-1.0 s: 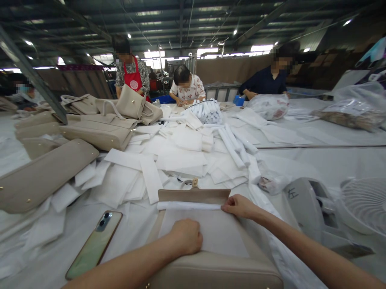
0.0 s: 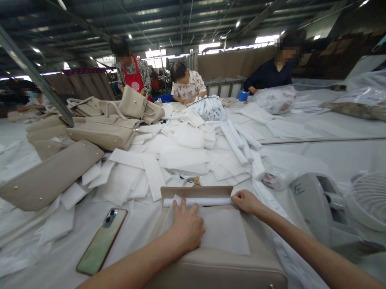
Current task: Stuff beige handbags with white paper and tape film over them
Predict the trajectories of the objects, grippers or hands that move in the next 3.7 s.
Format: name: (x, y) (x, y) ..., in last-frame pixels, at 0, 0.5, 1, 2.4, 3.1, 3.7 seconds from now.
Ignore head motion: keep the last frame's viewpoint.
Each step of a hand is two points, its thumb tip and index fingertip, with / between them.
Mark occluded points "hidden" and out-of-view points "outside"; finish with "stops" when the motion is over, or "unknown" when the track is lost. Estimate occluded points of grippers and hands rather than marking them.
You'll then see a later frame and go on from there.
white paper sheet: (210, 228) (210, 228) (209, 230) (208, 227) (208, 225) (210, 237)
left hand: (205, 228)/(200, 226) (203, 230)/(199, 227) (203, 228)/(197, 226) (204, 230)/(189, 207) (205, 229)/(193, 210) (201, 233)/(190, 226)
right hand: (234, 199)/(240, 204) (236, 194)/(234, 196) (221, 224)/(214, 224) (210, 208)/(208, 210) (204, 187)/(193, 180) (202, 214)/(192, 209)

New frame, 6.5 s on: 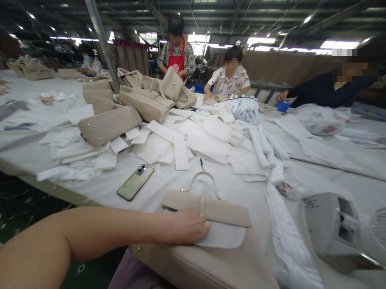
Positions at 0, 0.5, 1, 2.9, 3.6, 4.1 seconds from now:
beige handbag with gold clasp: (202, 247) (197, 256) (202, 243) hidden (199, 209) (211, 209)
white paper sheet: (214, 234) (206, 244) (204, 226) hidden (203, 193) (215, 193)
clear film strip: hidden hidden hidden hidden (283, 204) (265, 229)
left hand: (200, 229)/(201, 231) (191, 215)/(193, 218) (165, 219)/(165, 208) unknown

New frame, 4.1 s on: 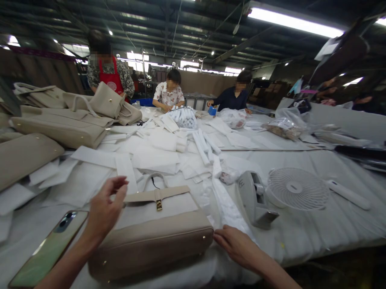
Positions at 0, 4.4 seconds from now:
clear film strip: (211, 222) (178, 183)
left hand: (126, 184)/(125, 179) (178, 176)/(176, 177)
right hand: (216, 235)/(219, 242) (226, 240)/(225, 238)

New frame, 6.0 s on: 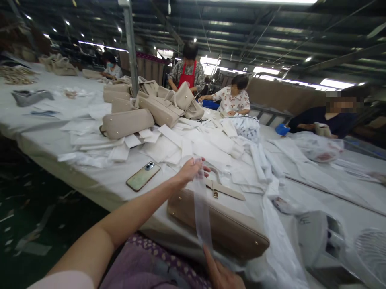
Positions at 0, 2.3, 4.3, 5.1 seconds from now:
beige handbag with gold clasp: (218, 215) hidden (207, 206) (209, 210)
clear film strip: (202, 205) (197, 171) (193, 163) (196, 165)
left hand: (202, 161)/(204, 161) (198, 162)/(199, 164) (172, 224)/(170, 233) (173, 222)/(169, 236)

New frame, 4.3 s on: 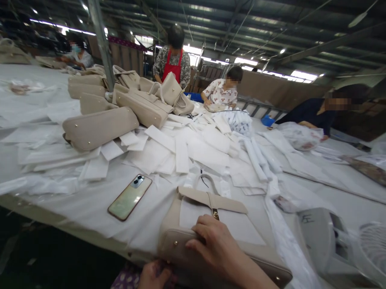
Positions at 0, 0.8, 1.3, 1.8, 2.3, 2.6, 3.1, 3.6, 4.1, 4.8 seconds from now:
beige handbag with gold clasp: (218, 237) (223, 242) (222, 240) (223, 239) (223, 237) (222, 235) (221, 236) (223, 249) (222, 252) (218, 234)
white paper sheet: (223, 223) (227, 228) (225, 227) (225, 225) (225, 225) (224, 225) (223, 224) (221, 232) (225, 230) (218, 216)
right hand: (190, 241)/(199, 245) (186, 241)/(192, 241) (187, 244)/(193, 239) (184, 245)/(192, 237) (183, 245)/(192, 237) (181, 243)/(192, 237) (187, 246)/(196, 237) (243, 269)/(241, 240) (309, 283)/(287, 251) (263, 231)/(257, 226)

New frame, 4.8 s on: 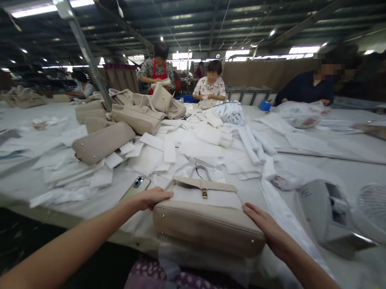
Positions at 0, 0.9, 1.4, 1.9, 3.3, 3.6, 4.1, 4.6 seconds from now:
beige handbag with gold clasp: (206, 213) (203, 209) (200, 207) (199, 203) (200, 204) (201, 205) stops
left hand: (174, 193)/(169, 196) (172, 182)/(168, 185) (184, 218)/(187, 203) (192, 207)/(194, 206) unknown
right hand: (246, 204)/(245, 203) (243, 197)/(242, 195) (235, 230)/(230, 213) (230, 216)/(229, 213) (247, 223)/(224, 209) (243, 233)/(226, 213) (231, 236)/(221, 216) (216, 238)/(210, 214)

